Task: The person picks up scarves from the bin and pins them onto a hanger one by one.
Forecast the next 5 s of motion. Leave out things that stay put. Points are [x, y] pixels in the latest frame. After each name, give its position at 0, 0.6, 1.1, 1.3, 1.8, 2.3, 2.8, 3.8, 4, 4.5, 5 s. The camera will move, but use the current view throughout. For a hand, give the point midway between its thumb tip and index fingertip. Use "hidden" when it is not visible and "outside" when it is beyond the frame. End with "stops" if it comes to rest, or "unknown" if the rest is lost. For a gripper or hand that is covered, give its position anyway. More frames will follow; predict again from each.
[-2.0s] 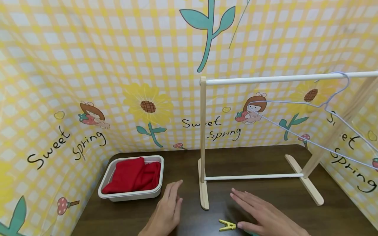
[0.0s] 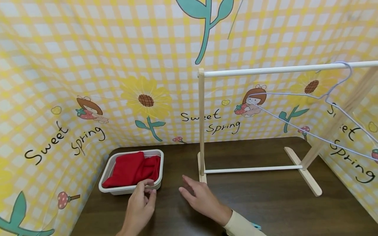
left hand: [149, 185] [144, 188] [140, 187] [138, 187] [136, 186] [135, 187] [133, 189] [133, 185] [131, 183] [125, 178] [119, 173]
right hand: [175, 181] [164, 176] [159, 173] [158, 173] [157, 169] [152, 168] stops

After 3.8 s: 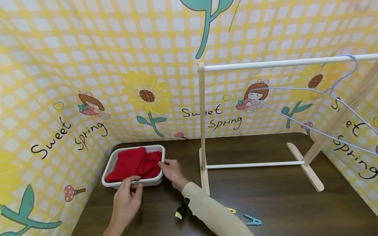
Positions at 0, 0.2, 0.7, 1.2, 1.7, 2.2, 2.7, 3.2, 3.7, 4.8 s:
red scarf: [133, 165] [133, 165] [133, 165] [133, 165] [133, 165] [133, 165] [133, 165] [133, 165] [133, 165] [143, 166]
left hand: [135, 180] [133, 178] [127, 173] [121, 168] [118, 163] [117, 159] [116, 157] [116, 159] [118, 162] [123, 163]

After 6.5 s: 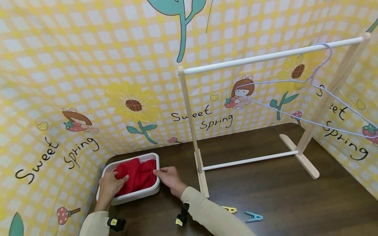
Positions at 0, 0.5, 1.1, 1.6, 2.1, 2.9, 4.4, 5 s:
red scarf: [135, 175] [133, 175] [131, 175] [129, 176] [127, 178] [125, 177] [121, 174] [119, 171]
left hand: [118, 174] [115, 174] [112, 166] [112, 168] [110, 167] [110, 159] [102, 151] [101, 144]

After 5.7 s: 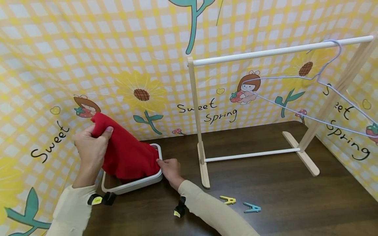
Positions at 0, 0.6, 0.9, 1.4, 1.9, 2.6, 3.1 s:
red scarf: [125, 152] [121, 149] [120, 147] [118, 146] [115, 144] [111, 142] [110, 139]
left hand: [106, 127] [101, 126] [97, 124] [95, 118] [89, 113] [81, 106] [78, 102]

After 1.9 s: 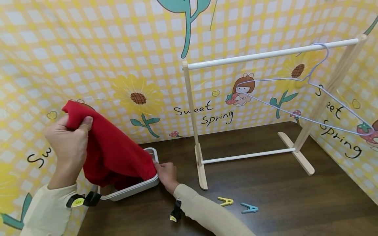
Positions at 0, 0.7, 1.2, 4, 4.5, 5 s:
red scarf: [112, 147] [108, 145] [107, 141] [103, 134] [106, 138] [113, 137]
left hand: [86, 116] [78, 109] [76, 105] [45, 74] [56, 86] [66, 90]

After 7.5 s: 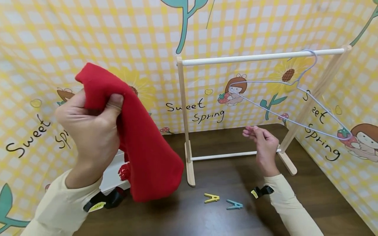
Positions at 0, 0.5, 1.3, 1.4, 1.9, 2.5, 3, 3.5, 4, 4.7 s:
red scarf: [141, 136] [149, 137] [157, 141] [158, 141] [162, 142] [160, 133] [164, 133] [166, 133] [167, 131] [169, 124]
left hand: [115, 92] [127, 96] [139, 99] [141, 100] [145, 98] [143, 90] [147, 87] [151, 86] [156, 83] [157, 71]
right hand: [245, 126] [262, 119] [282, 111] [287, 109] [299, 104] [298, 103] [308, 93] [307, 83] [289, 82] [285, 82]

